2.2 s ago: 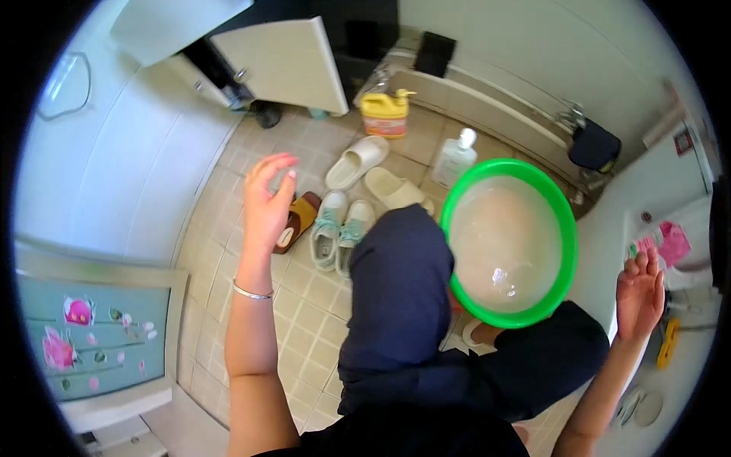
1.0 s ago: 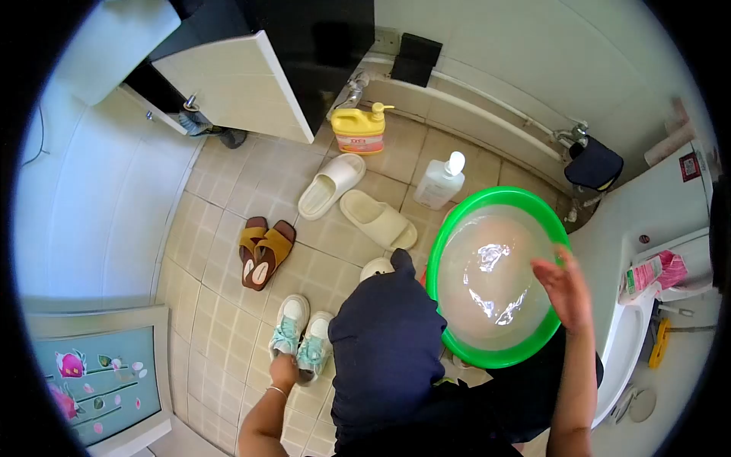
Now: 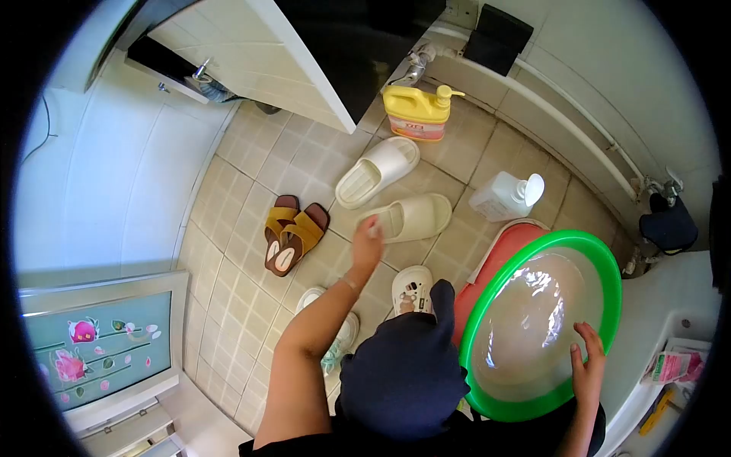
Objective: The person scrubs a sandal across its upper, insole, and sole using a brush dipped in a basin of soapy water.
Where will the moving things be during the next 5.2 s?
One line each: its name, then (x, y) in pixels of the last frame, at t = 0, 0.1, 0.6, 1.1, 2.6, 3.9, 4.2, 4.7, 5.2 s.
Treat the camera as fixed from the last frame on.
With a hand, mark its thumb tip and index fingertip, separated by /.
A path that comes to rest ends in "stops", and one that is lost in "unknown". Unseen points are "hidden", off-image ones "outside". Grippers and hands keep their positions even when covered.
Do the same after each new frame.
brown sandal with mustard straps: (302, 238) (302, 238) (284, 251) (264, 268) (545, 384) (509, 331) (518, 331) (525, 319) (518, 332)
orange scrub brush: hidden hidden hidden hidden (547, 368) (576, 347) (580, 347) (609, 378) (582, 401)
left hand: (379, 226)/(373, 220) (331, 239)/(324, 230) (351, 188)/(347, 185) (262, 263)/(265, 257) (532, 436)/(571, 404) (505, 366)/(514, 358) (512, 365)/(515, 374) (532, 343)/(520, 356) (529, 354)/(516, 364)

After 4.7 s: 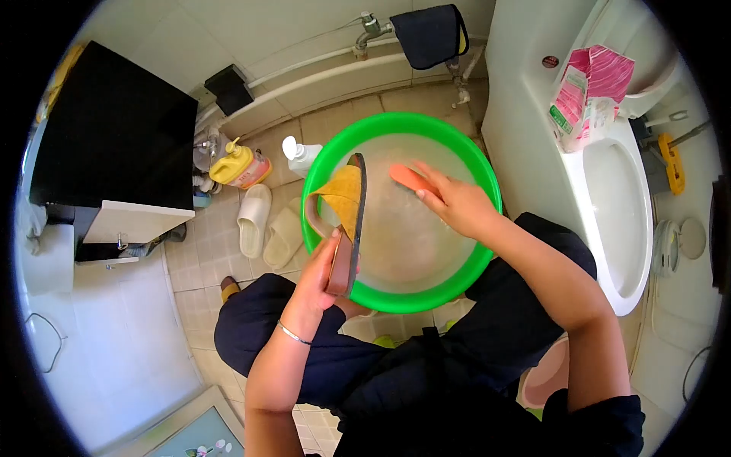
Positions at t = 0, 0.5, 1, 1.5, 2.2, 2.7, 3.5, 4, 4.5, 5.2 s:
brown sandal with mustard straps: (345, 219) (360, 231) (363, 231) (360, 229) (361, 227) (357, 229) (354, 226) (344, 223) (355, 227) (359, 236)
orange scrub brush: (419, 185) (389, 229) (386, 229) (389, 218) (401, 190) (394, 195) (380, 235) (411, 188) (380, 241) (416, 180)
left hand: (331, 228)/(348, 245) (348, 237)/(358, 252) (349, 237)/(357, 253) (350, 243)/(357, 251) (352, 250)/(351, 257) (341, 244)/(350, 254) (339, 236)/(352, 251) (332, 233)/(347, 244) (343, 236)/(354, 248) (344, 247)/(353, 259)
right hand: (422, 198)/(418, 165) (399, 243)/(382, 215) (403, 228)/(389, 203) (397, 235)/(382, 208) (404, 207)/(390, 179) (401, 226)/(385, 196) (395, 255)/(375, 225) (413, 201)/(406, 178) (396, 243)/(382, 219) (411, 188)/(407, 168)

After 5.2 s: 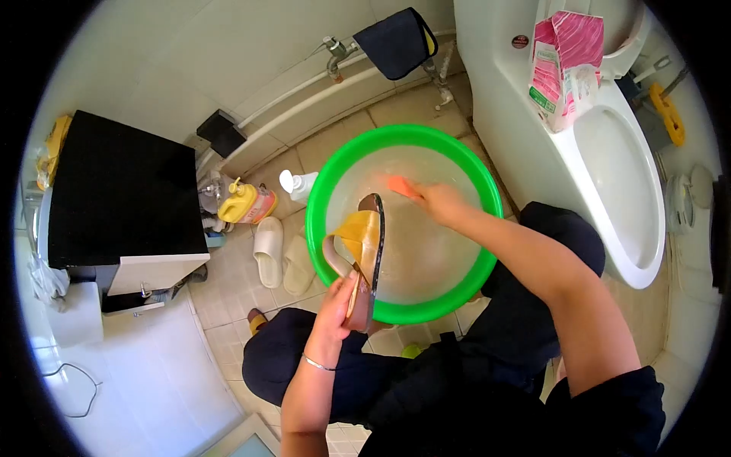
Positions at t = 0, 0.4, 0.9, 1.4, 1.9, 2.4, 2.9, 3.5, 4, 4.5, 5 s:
brown sandal with mustard straps: (363, 256) (358, 251) (368, 257) (363, 257) (362, 252) (351, 243) (356, 239) (365, 235) (366, 243) (365, 247) (360, 234)
orange scrub brush: (411, 191) (406, 204) (396, 216) (421, 177) (388, 220) (423, 187) (401, 227) (393, 216) (395, 200) (397, 194) (387, 236)
left hand: (350, 269)/(362, 279) (351, 267)/(361, 270) (362, 272)/(365, 281) (358, 271)/(364, 276) (356, 267)/(364, 275) (348, 260)/(359, 266) (345, 249)/(364, 255) (359, 245)/(373, 254) (357, 249)/(372, 262) (356, 258)/(369, 269) (350, 245)/(363, 251)
right hand: (408, 200)/(401, 181) (408, 212)/(401, 189) (396, 233)/(389, 203) (412, 181)/(413, 170) (388, 233)/(382, 203) (420, 199)/(425, 174) (410, 240)/(395, 208) (402, 217)/(387, 191) (397, 221)/(387, 200) (400, 205)/(389, 179) (395, 261)/(372, 238)

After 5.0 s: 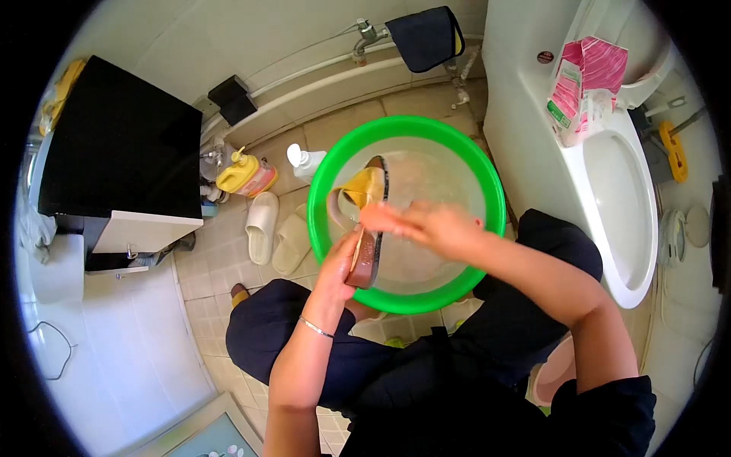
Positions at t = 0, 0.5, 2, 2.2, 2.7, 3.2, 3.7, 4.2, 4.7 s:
brown sandal with mustard straps: (365, 216) (366, 213) (356, 221) (363, 219) (376, 218) (378, 233) (363, 222) (380, 227) (381, 229)
orange scrub brush: (394, 221) (395, 220) (406, 198) (390, 242) (417, 167) (422, 176) (415, 159) (434, 193) (377, 184)
left hand: (354, 225)/(366, 233) (358, 225)/(373, 229) (349, 234)/(364, 238) (355, 232)/(370, 237) (380, 249)/(373, 242) (340, 237)/(371, 212) (342, 190)/(337, 176) (371, 213)/(360, 202) (370, 203)/(363, 195)
right hand: (399, 247)/(379, 220) (402, 240)/(385, 214) (407, 204)/(398, 186) (403, 254)/(386, 229) (402, 170)/(399, 158) (399, 179)/(398, 162) (403, 168)/(412, 145) (433, 201)/(420, 177) (379, 197)/(361, 175)

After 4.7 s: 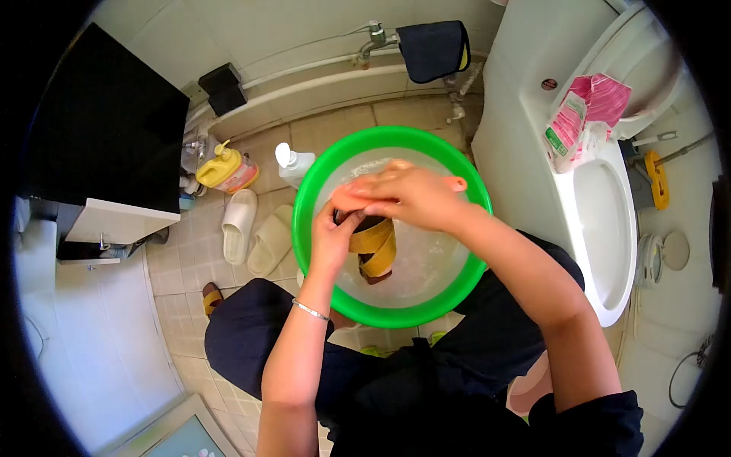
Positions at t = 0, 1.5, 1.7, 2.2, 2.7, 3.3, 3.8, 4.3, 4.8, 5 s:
brown sandal with mustard straps: (372, 241) (376, 249) (383, 252) (369, 242) (360, 242) (377, 250) (364, 240) (370, 241) (349, 223) (354, 226)
orange scrub brush: (376, 195) (373, 204) (368, 208) (426, 208) (396, 200) (363, 214) (408, 212) (405, 193) (387, 229) (422, 196)
left hand: (363, 214)/(356, 204) (364, 221)/(359, 209) (376, 221)/(371, 208) (357, 223)/(351, 211) (348, 222)/(343, 211) (366, 223)/(360, 211) (346, 221)/(339, 207) (357, 221)/(345, 197) (349, 225)/(337, 207) (347, 232)/(337, 214)
right hand: (377, 210)/(360, 185) (376, 225)/(356, 214) (373, 228)/(347, 218) (424, 216)/(407, 202) (401, 202)/(393, 187) (383, 228)/(362, 216) (405, 225)/(396, 204) (386, 229)/(391, 168) (370, 247)/(384, 198) (408, 202)/(433, 173)

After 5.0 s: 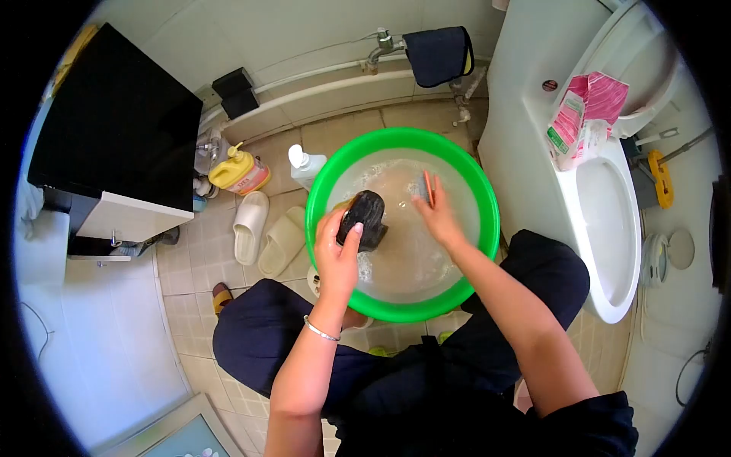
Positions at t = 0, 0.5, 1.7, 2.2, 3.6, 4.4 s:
orange scrub brush: (429, 195) (415, 212) (410, 219) (379, 263) (389, 227) (389, 220)
left hand: (358, 227)/(348, 210) (365, 253)/(355, 235) (358, 267)/(349, 254) (361, 264)/(354, 251) stops
right hand: (416, 201)/(440, 173) (411, 220)/(411, 202) (407, 224)/(404, 208) (376, 276)/(366, 254) (388, 232)/(379, 216) (387, 224)/(383, 206)

